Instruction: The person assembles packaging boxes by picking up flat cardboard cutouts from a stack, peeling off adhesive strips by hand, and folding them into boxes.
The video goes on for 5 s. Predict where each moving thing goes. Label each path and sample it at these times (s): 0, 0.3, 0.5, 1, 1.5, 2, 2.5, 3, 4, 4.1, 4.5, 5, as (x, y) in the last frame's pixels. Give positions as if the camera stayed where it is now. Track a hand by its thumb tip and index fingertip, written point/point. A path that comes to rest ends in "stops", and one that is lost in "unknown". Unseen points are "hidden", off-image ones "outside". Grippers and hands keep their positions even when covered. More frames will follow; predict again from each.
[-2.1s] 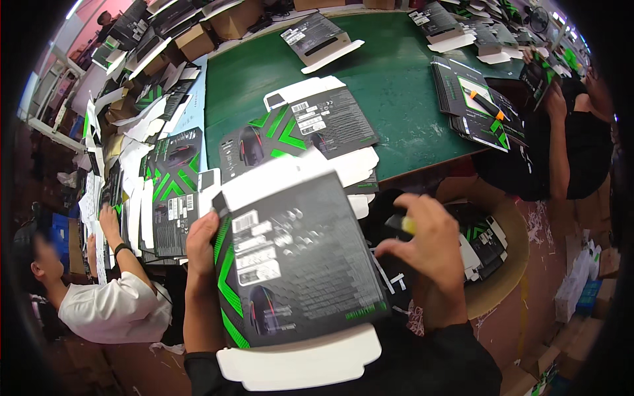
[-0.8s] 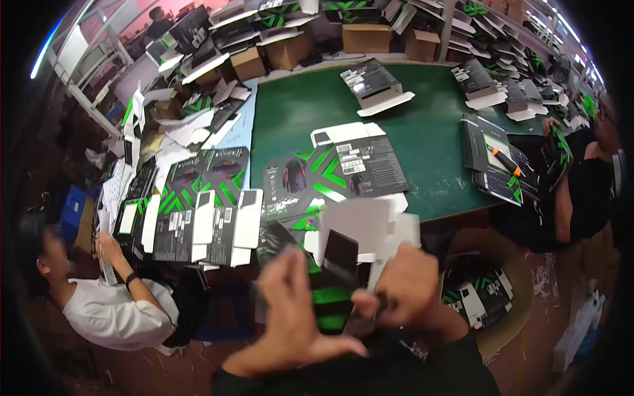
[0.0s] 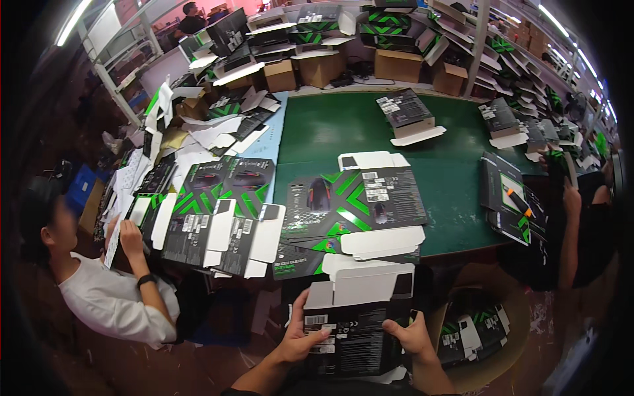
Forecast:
black and green mouse box: (357, 325) (354, 328) (361, 328) (364, 327) (362, 325) (362, 317) (361, 324) (368, 317) (386, 120) stops
black and green mouse box: (355, 201) (355, 201) (355, 201) (355, 201) (355, 201) (355, 201) (355, 201) (355, 201) (355, 209) (357, 208) (361, 208) (360, 220)
small yellow and black cutter: (413, 317) (414, 321) (415, 324) (416, 331) (414, 325) (411, 329) (411, 337) (427, 334) hidden hidden hidden hidden
left hand: (328, 332)/(312, 289) (326, 333)/(318, 294) (328, 332)/(334, 312) (344, 332)/(343, 316) (340, 331)/(342, 323) (342, 347)/(339, 334) (343, 350)/(340, 340) (333, 357)/(297, 308) (340, 219)/(322, 183) (340, 216)/(326, 183) (346, 186)/(335, 164) (356, 180)/(347, 165)
right hand: (384, 326)/(384, 315) (390, 327)/(400, 294) (391, 336)/(394, 317) (404, 328)/(399, 321) (386, 322)/(392, 314) (386, 328)/(382, 324) (382, 339)/(385, 326) (413, 333)/(406, 322) (433, 303)/(406, 311) (425, 307)/(401, 315) (426, 301)/(415, 307) (427, 312)/(438, 303)

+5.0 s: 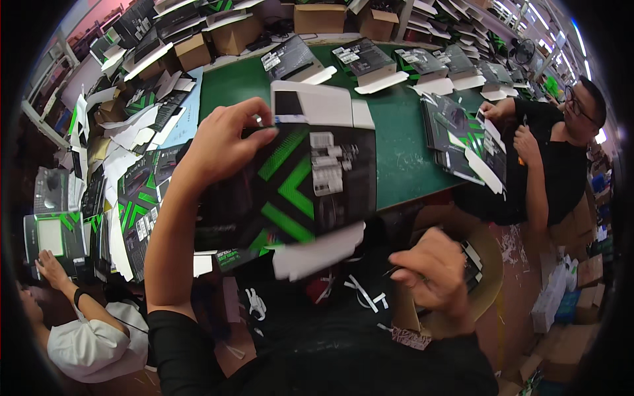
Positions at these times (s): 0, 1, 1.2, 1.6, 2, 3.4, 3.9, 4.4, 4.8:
black and green mouse box: (292, 183) (306, 309) (308, 310) (290, 271) (261, 291) (268, 302) (214, 321) (299, 299) (338, 288)
small yellow and black cutter: hidden hidden hidden hidden (386, 219) hidden hidden (336, 283) hidden
left hand: (274, 142)/(262, 128) (331, 299)/(324, 282) (334, 301)/(327, 283) (234, 234)/(247, 231) unknown
right hand: (388, 275)/(398, 262) (374, 273)/(384, 268) (380, 287)/(384, 285) (479, 240)/(477, 239) (360, 208)/(376, 207) (373, 260)/(397, 253) (351, 289)/(353, 254) (321, 300)/(343, 272) (307, 378)/(325, 356)

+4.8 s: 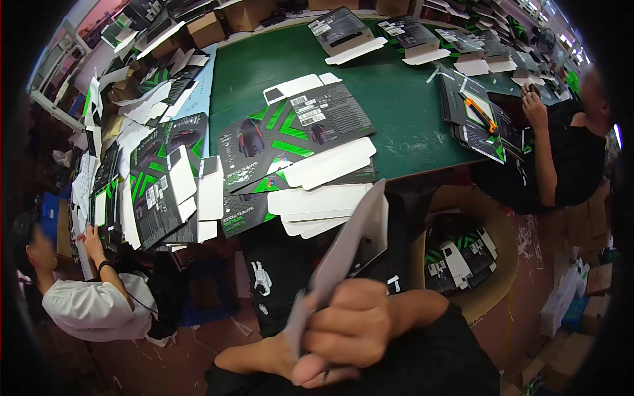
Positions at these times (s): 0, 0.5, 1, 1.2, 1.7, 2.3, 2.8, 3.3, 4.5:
black and green mouse box: (342, 257) (308, 272) (304, 279) (307, 276) (320, 276) (314, 276) (309, 267) (310, 266) (329, 257)
small yellow and black cutter: hidden hidden hidden hidden hidden (382, 263) (381, 265) (380, 266) (391, 272)
left hand: (328, 369)/(325, 292) (295, 316)/(227, 254) (287, 318)/(249, 257) (285, 315)/(263, 260) (293, 275)/(299, 278) (285, 262)/(284, 258) (309, 286)/(294, 273) (303, 294)/(310, 280) (318, 315)/(283, 271)
right hand: (296, 350)/(318, 328) (362, 292)/(357, 238) (350, 290)/(342, 262) (351, 279)/(358, 251) (357, 264)/(360, 266) (359, 268)/(371, 243) (361, 273)/(358, 257) (355, 266)/(351, 261) (373, 282)/(368, 253)

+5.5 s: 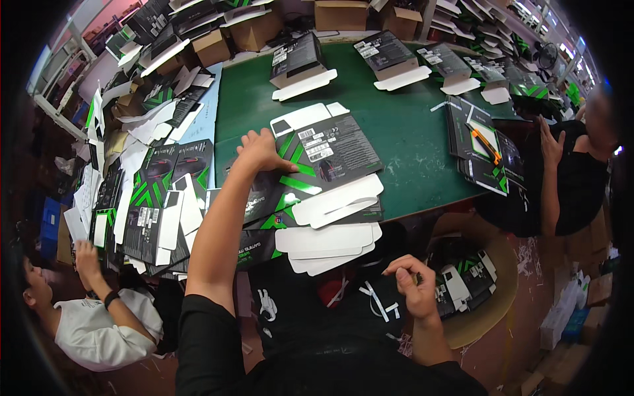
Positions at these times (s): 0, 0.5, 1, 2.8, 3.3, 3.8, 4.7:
black and green mouse box: (302, 166) (319, 163) (303, 196) (241, 259) (280, 303) (280, 329) (265, 291)
left hand: (295, 171)/(267, 140) (294, 152)/(273, 123) (292, 156)/(277, 146) (281, 249)/(285, 258) (300, 276)/(300, 286) (283, 294)/(283, 302) (321, 303)/(319, 313)
right hand: (398, 271)/(390, 273) (420, 260)/(415, 264) (379, 203)/(389, 202) (417, 262)/(429, 263) (378, 239)/(401, 236) (358, 300)/(403, 289) (380, 264)/(397, 266)

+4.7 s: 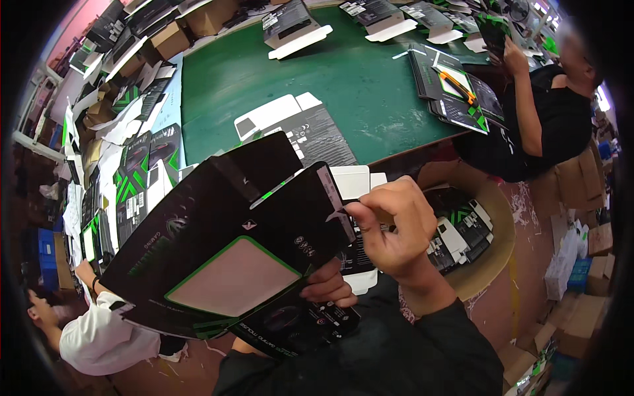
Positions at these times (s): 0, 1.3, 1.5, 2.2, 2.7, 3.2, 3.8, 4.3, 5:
black and green mouse box: (238, 252) (291, 247) (301, 258) (313, 257) (315, 264) (341, 281) (335, 286) stops
left hand: (302, 261)/(302, 273) (225, 205)/(219, 225) (301, 243)/(261, 225) (306, 308)/(293, 266) (305, 291)/(278, 243) (318, 279)/(311, 264) (310, 284)/(301, 264) (311, 293)/(313, 280) (318, 316)/(320, 296)
right hand: (350, 203)/(369, 202) (395, 220)/(416, 180) (331, 259)/(356, 224) (398, 283)/(362, 244) (372, 266)/(380, 204) (382, 251)/(384, 256) (367, 263)/(368, 249) (371, 263)/(366, 260) (374, 274)/(365, 273)

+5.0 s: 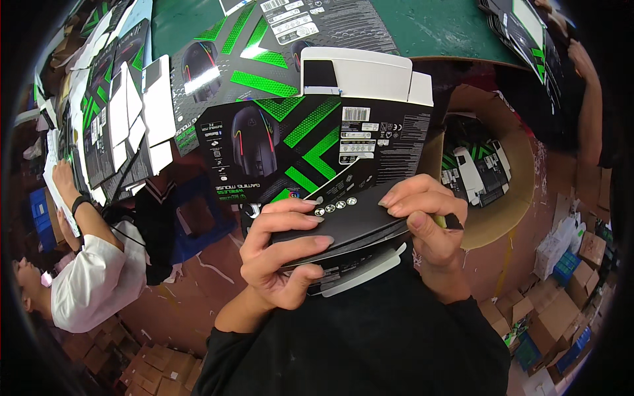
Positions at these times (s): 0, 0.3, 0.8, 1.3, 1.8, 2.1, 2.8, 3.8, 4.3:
black and green mouse box: (347, 228) (355, 226) (352, 229) (356, 218) outside hidden hidden hidden hidden
black and green mouse box: (317, 137) (317, 137) (317, 137) (317, 137) (317, 137) (317, 137) (327, 166) (151, 127) (214, 171)
small yellow and black cutter: (446, 222) (449, 232) (441, 231) (478, 210) (505, 191) (470, 192) hidden hidden (449, 39)
left hand: (323, 274)/(326, 239) (322, 269)/(313, 248) (327, 268)/(302, 232) (329, 267)/(308, 236) outside (317, 55)/(275, 8) (345, 158)/(335, 70) (215, 87)/(237, 106) (318, 158)/(326, 177)
right hand: (409, 217)/(394, 212) (428, 231)/(392, 219) (403, 243)/(398, 193) (404, 233)/(397, 202) (514, 182)/(494, 140) (500, 181)/(447, 177) (399, 117)/(397, 109) (500, 114)/(510, 125) (379, 8)/(440, 10)

